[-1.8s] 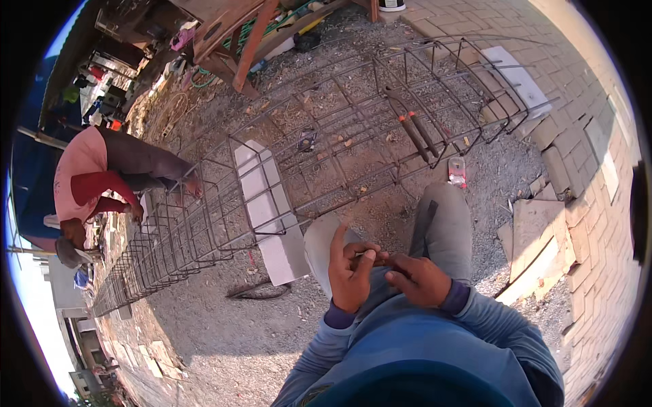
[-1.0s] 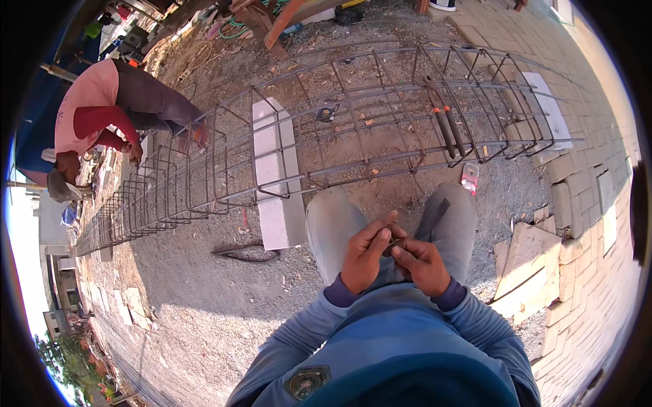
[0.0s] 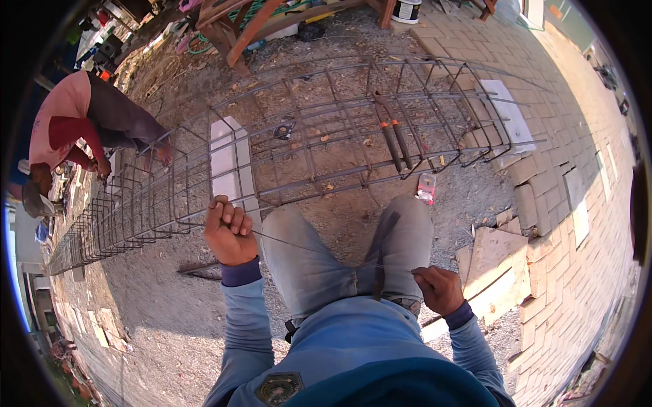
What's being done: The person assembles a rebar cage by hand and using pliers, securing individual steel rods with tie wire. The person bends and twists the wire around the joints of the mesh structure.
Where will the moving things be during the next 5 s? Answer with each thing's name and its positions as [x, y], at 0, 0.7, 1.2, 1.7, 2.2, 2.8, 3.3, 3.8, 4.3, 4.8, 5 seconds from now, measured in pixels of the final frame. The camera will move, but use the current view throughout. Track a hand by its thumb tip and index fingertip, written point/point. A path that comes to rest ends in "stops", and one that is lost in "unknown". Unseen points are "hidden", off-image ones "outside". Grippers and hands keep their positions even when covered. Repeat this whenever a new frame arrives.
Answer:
thin tie wire: [324, 254] [317, 255] [337, 251] [409, 239] [471, 213] [536, 63] [485, 113] [475, 130] [458, 107] [457, 110] [458, 115]
left hand: [219, 203]/[225, 199] [197, 181]/[201, 178] [201, 178]/[207, 173] [306, 161]/[319, 160] [383, 157]/[414, 155] [517, 56]/[520, 70] [494, 119]/[486, 123] [476, 136]/[477, 140] [453, 103]/[451, 106] [452, 109]/[449, 111] [449, 117]/[445, 118]
right hand: [416, 280]/[416, 275] [423, 308]/[423, 313] [436, 296]/[440, 300] [484, 273]/[488, 276] [533, 274]/[502, 234] [563, 72]/[546, 56] [477, 89]/[470, 92] [467, 112]/[465, 113] [465, 107]/[465, 112] stops

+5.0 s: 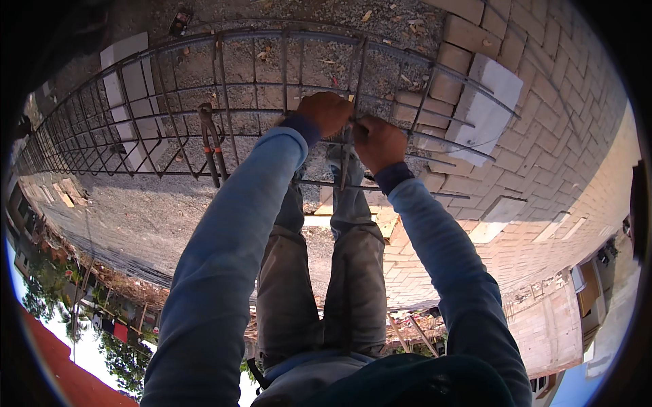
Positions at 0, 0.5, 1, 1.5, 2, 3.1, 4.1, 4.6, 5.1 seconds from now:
black pliers with orange bands: [212, 146] [212, 146] [212, 146] [212, 146] [212, 146] [327, 199] [405, 173] [399, 176] [377, 179]
thin tie wire: [351, 119] [355, 118] [355, 167] [341, 205] [338, 151] [283, 201] [369, 143] [361, 141] [360, 141]
left hand: [343, 109]/[343, 102] [349, 109]/[350, 106] [356, 113]/[368, 126] [349, 131]/[337, 120] [347, 123]/[330, 128] [266, 222]/[274, 229] [367, 141]/[370, 151] [364, 139]/[368, 153] [363, 145]/[366, 157]
right hand: [353, 125]/[361, 127] [354, 126]/[366, 129] [357, 197]/[356, 189] [360, 250]/[357, 237] [392, 259]/[391, 253] [314, 210]/[324, 172] [407, 182]/[409, 175] [405, 192]/[405, 176] [375, 193]/[379, 184]

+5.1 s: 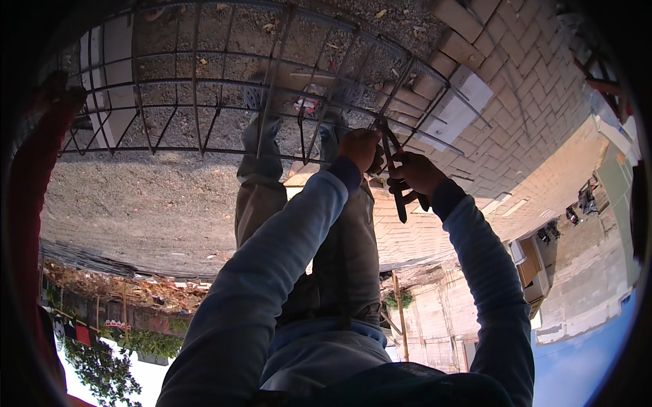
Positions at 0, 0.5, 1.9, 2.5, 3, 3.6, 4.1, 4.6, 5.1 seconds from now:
black pliers with orange bands: [394, 165] [378, 149] [422, 161] [420, 140] [435, 144] [423, 161] [429, 168] [422, 163] [385, 205]
thin tie wire: [376, 130] [371, 136] [387, 124] [385, 118] [387, 120] [378, 123] [382, 129] [377, 130] [366, 167]
left hand: [379, 134]/[379, 145] [386, 153]/[373, 160] [401, 113]/[408, 127] [398, 108]/[409, 120] [391, 106]/[404, 116] [389, 113]/[390, 129] [392, 126]/[394, 137] [394, 132]/[388, 148] [364, 165]/[367, 173]
right hand: [390, 175]/[389, 167] [361, 171]/[362, 171] [434, 179]/[432, 177] [441, 167]/[442, 140] [446, 165]/[441, 143] [405, 168]/[403, 157] [395, 185]/[389, 188] [380, 198]/[379, 200] [352, 225]/[350, 221]

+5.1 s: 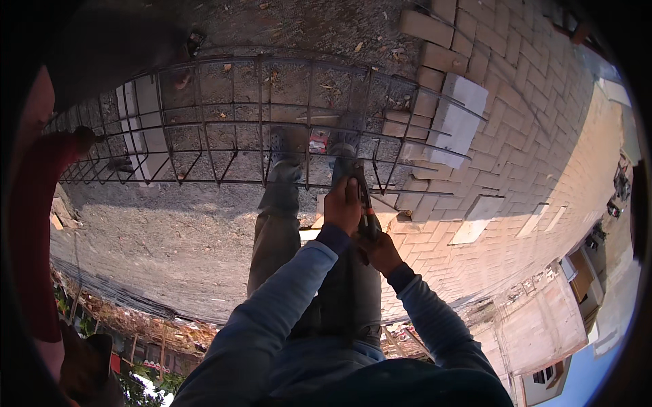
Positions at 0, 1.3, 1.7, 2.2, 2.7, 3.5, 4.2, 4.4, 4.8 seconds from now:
black pliers with orange bands: [366, 206] [300, 298] [194, 320] [181, 333] [204, 345] [172, 237] [200, 114] [165, 116] [174, 112]
thin tie wire: [352, 179] [242, 307] [162, 296] [128, 299] [150, 311] [162, 197] hidden hidden hidden
left hand: [349, 177]/[356, 186] [238, 307]/[246, 305] [161, 298]/[166, 297] [125, 300]/[129, 298] [145, 310]/[152, 310] [159, 199]/[164, 195] [185, 152]/[185, 144] stops
right hand: [354, 242]/[354, 240] [294, 310]/[296, 302] [200, 328]/[200, 319] [185, 333]/[186, 327] [204, 343]/[211, 334] [202, 240]/[204, 230] [230, 117]/[225, 104] [209, 117]/[202, 106] [215, 111]/[208, 102]

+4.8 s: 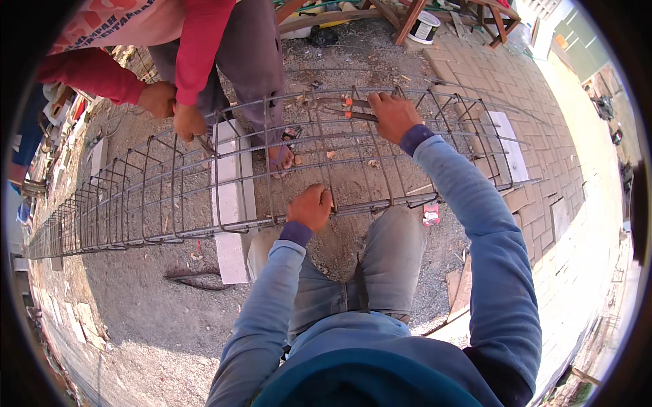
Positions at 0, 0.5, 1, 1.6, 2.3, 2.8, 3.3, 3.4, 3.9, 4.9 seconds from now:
black pliers with orange bands: [345, 108] [416, 120] [442, 149] [452, 160] [442, 146] [443, 146] [439, 134] [443, 145] [453, 186] [453, 186]
thin tie wire: hidden hidden [321, 198] [352, 200] hidden hidden hidden hidden [384, 147] [382, 143]
left hand: [327, 192]/[322, 193] [324, 190]/[321, 194] [319, 185]/[323, 192] [349, 178]/[357, 182] [365, 97]/[359, 109] [385, 103]/[352, 110] [379, 101]/[349, 104] [375, 96]/[347, 102] [392, 147]/[387, 145] [382, 135]/[387, 140]
right hand: [383, 115]/[379, 102] [429, 149]/[438, 139] [432, 168]/[449, 155] [358, 209]/[352, 205] [436, 154]/[436, 154] [431, 159]/[432, 158] [442, 144]/[439, 141] [436, 128]/[431, 121] [407, 123]/[404, 123] [387, 129]/[385, 127]

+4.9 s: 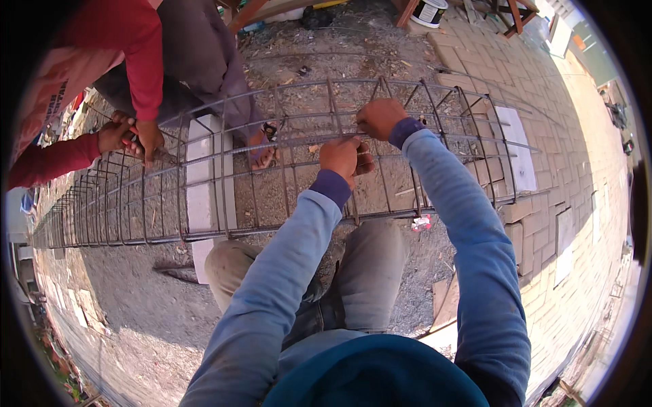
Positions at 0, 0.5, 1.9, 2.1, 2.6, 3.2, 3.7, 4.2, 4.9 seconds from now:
thin tie wire: [359, 144] [340, 135] [344, 134] [346, 136] [341, 130] [340, 130] [343, 128] [355, 133] [380, 239]
left hand: [356, 136]/[362, 142] [339, 146]/[336, 153] [346, 141]/[341, 136] [338, 138]/[334, 141] [339, 134]/[335, 138] [340, 134]/[334, 139] [342, 134]/[337, 136] [343, 135]/[339, 136] [355, 166]/[367, 174]
right hand: [366, 127]/[366, 123] [354, 124]/[356, 121] [349, 132]/[363, 138] [356, 142]/[361, 138] [349, 129]/[349, 126] [345, 125]/[351, 123] [348, 126]/[349, 120] [371, 134]/[378, 130] [402, 302]/[388, 312]

